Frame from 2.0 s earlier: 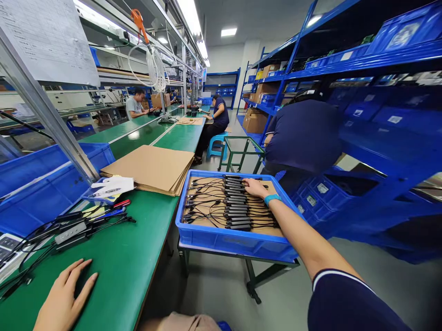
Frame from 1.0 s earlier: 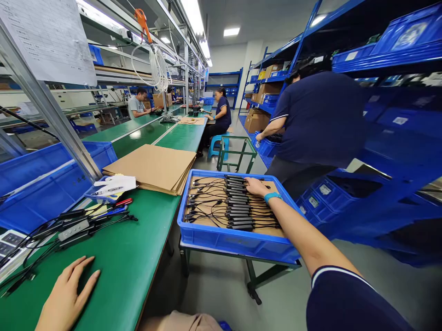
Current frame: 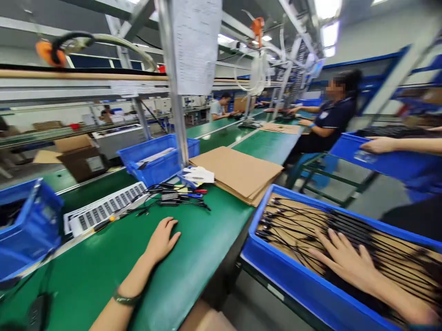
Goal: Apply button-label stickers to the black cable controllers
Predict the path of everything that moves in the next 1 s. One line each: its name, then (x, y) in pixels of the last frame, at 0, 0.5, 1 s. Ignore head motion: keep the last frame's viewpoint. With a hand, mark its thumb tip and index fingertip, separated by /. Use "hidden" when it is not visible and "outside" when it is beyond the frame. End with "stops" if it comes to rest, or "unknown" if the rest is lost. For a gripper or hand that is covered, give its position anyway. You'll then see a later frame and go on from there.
left hand: (178, 232)/(178, 223) (178, 235)/(178, 224) (172, 228)/(161, 208)
right hand: (308, 249)/(303, 232) (194, 190)/(193, 192) (163, 205)/(163, 202)

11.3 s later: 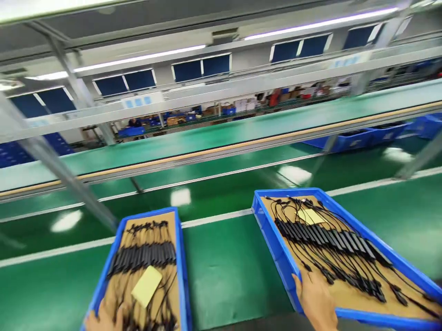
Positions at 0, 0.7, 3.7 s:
blue tray of black cable controllers: (331, 250) (232, 256) hidden
right hand: (295, 271)/(298, 275) (270, 260)/(275, 264) unknown

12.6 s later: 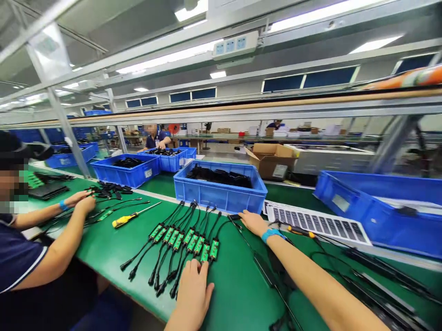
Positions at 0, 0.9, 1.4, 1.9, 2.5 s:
cable controller with green circuit board: (205, 253) (227, 236) (234, 243) (234, 242) (237, 246)
black controller cover with button slots: (235, 217) (243, 223) (240, 231) (239, 231) (242, 235)
left hand: (207, 282)/(209, 262) (238, 238)/(235, 239) (253, 244)/(244, 238) (250, 240)/(243, 241) (245, 245)/(244, 251)
right hand: (236, 215)/(236, 211) (244, 217)/(241, 220) (239, 225)/(240, 230) (239, 225)/(240, 230) (240, 223)/(236, 232)

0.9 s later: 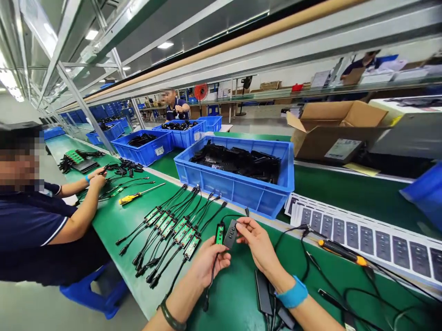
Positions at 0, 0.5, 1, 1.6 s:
cable controller with green circuit board: (220, 235) (223, 246) (224, 246) (226, 250)
black controller cover with button slots: (231, 234) (225, 241) (225, 241) (228, 246)
left hand: (226, 245)/(225, 243) (238, 261)/(234, 246) (235, 255)/(234, 247) (232, 256)/(232, 258)
right hand: (236, 225)/(236, 224) (228, 232)/(232, 234) (228, 232)/(233, 235) (229, 232)/(226, 237)

